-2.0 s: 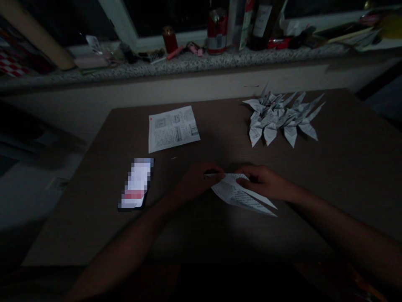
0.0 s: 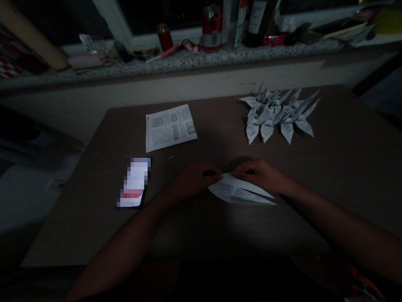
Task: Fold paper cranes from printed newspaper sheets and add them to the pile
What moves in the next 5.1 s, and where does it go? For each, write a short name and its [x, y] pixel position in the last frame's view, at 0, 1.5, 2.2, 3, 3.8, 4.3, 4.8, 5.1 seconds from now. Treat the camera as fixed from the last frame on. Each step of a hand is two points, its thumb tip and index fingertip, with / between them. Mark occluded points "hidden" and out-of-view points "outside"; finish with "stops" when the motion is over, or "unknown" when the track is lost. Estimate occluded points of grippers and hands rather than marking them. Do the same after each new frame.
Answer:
partly folded newspaper crane: [237, 190] [227, 186] [228, 191] [228, 170] [228, 178] [226, 181] stops
left hand: [223, 178]/[223, 179] [221, 175]/[218, 177] [225, 177]/[221, 180] [216, 167]/[211, 169] [215, 168]/[214, 163] [216, 173]/[218, 173] [216, 177]/[221, 175] [223, 178]/[223, 175]
right hand: [232, 177]/[234, 183] [241, 173]/[240, 174] [240, 170]/[238, 173] [234, 170]/[230, 165] [235, 169]/[225, 163] [229, 169]/[228, 170] [229, 174]/[228, 174] [229, 180]/[226, 173]

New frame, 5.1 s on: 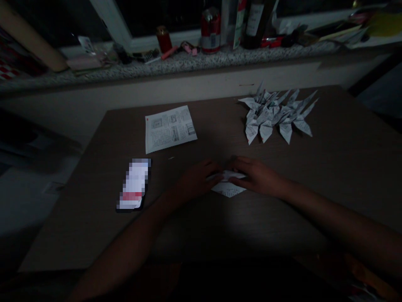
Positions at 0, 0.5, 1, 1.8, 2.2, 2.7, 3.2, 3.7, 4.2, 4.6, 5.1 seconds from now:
left hand: [223, 178]/[223, 175] [222, 177]/[224, 170] [224, 173]/[224, 172] [225, 169]/[221, 172] [226, 172]/[222, 173] [224, 174]/[228, 174] [225, 178]/[231, 176] [233, 185]/[237, 176] [229, 185]/[235, 176] [231, 186]/[236, 179] [230, 187]/[237, 180]
right hand: [230, 180]/[226, 174] [233, 179]/[227, 170] [232, 179]/[230, 171] [245, 159]/[240, 158] [246, 156]/[240, 157] [244, 155]/[242, 159] [243, 158]/[244, 153] [240, 160]/[239, 160] [247, 156]/[239, 159] [244, 157]/[238, 160] [243, 160]/[238, 164]

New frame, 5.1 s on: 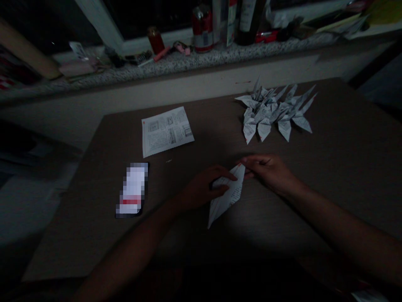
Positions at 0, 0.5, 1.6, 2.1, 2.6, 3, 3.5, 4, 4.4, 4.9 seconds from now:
partly folded newspaper crane: [229, 190] [235, 176] [234, 178] [235, 181] [225, 172] [232, 172] [231, 173] [233, 170] [232, 171] [229, 171]
left hand: [228, 189]/[235, 181] [228, 185]/[235, 174] [232, 194]/[239, 182] [234, 192]/[239, 179] [225, 182]/[224, 171] [232, 195]/[236, 177] [235, 198]/[237, 178] [233, 195]/[237, 175] [233, 196]/[237, 174] [222, 208]/[227, 183]
right hand: [241, 161]/[237, 165] [247, 152]/[246, 157] [246, 180]/[236, 160] [252, 169]/[245, 147] [243, 200]/[233, 176] [248, 188]/[239, 166] [246, 191]/[235, 169] [250, 173]/[244, 150] [239, 175]/[229, 156] [236, 180]/[226, 162]

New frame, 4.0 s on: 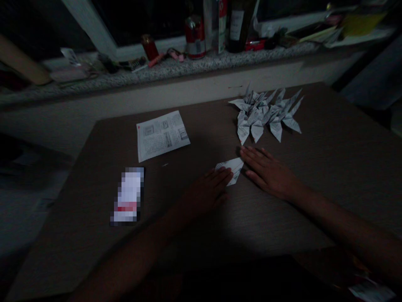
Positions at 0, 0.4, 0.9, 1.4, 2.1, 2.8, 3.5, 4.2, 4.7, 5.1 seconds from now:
left hand: [230, 197]/[234, 176] [230, 198]/[234, 175] [220, 210]/[224, 184] [220, 209]/[224, 185] [220, 209]/[223, 185] [233, 199]/[231, 172] [224, 198]/[228, 180] [221, 187]/[224, 176] [221, 182]/[223, 178] [220, 181]/[222, 177]
right hand: [246, 174]/[239, 152] [235, 176]/[225, 158] [232, 181]/[222, 164] [225, 182]/[212, 166] [231, 176]/[220, 158] [233, 171]/[225, 152] [235, 174]/[224, 158] [232, 180]/[226, 178] stops

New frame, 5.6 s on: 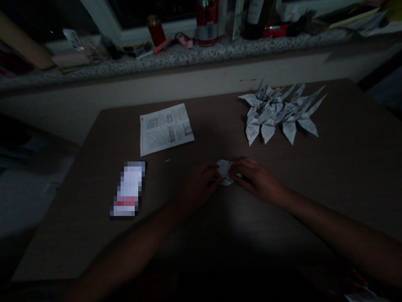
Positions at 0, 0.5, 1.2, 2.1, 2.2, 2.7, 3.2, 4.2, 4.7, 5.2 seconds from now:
left hand: [221, 179]/[220, 178] [221, 175]/[218, 176] [218, 184]/[224, 178] [217, 186]/[226, 177] [217, 185]/[226, 176] [217, 187]/[224, 178] [211, 191]/[220, 179] [220, 199]/[224, 177] [219, 195]/[222, 175] [215, 187]/[221, 175]
right hand: [232, 179]/[229, 178] [232, 179]/[227, 177] [236, 182]/[226, 179] [236, 180]/[225, 177] [236, 180]/[225, 177] [238, 188]/[226, 178] [240, 186]/[229, 177] [240, 192]/[229, 181] [239, 198]/[227, 190] [237, 183]/[225, 177]

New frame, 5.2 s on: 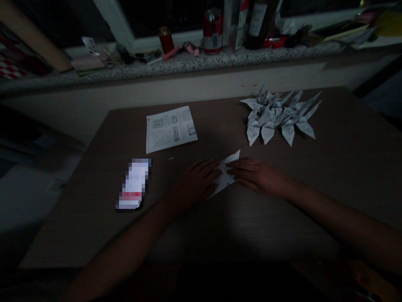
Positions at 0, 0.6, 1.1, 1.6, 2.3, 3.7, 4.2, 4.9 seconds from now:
left hand: [216, 184]/[222, 173] [215, 187]/[222, 180] [223, 185]/[223, 181] [221, 178]/[222, 175] [223, 182]/[225, 179] stops

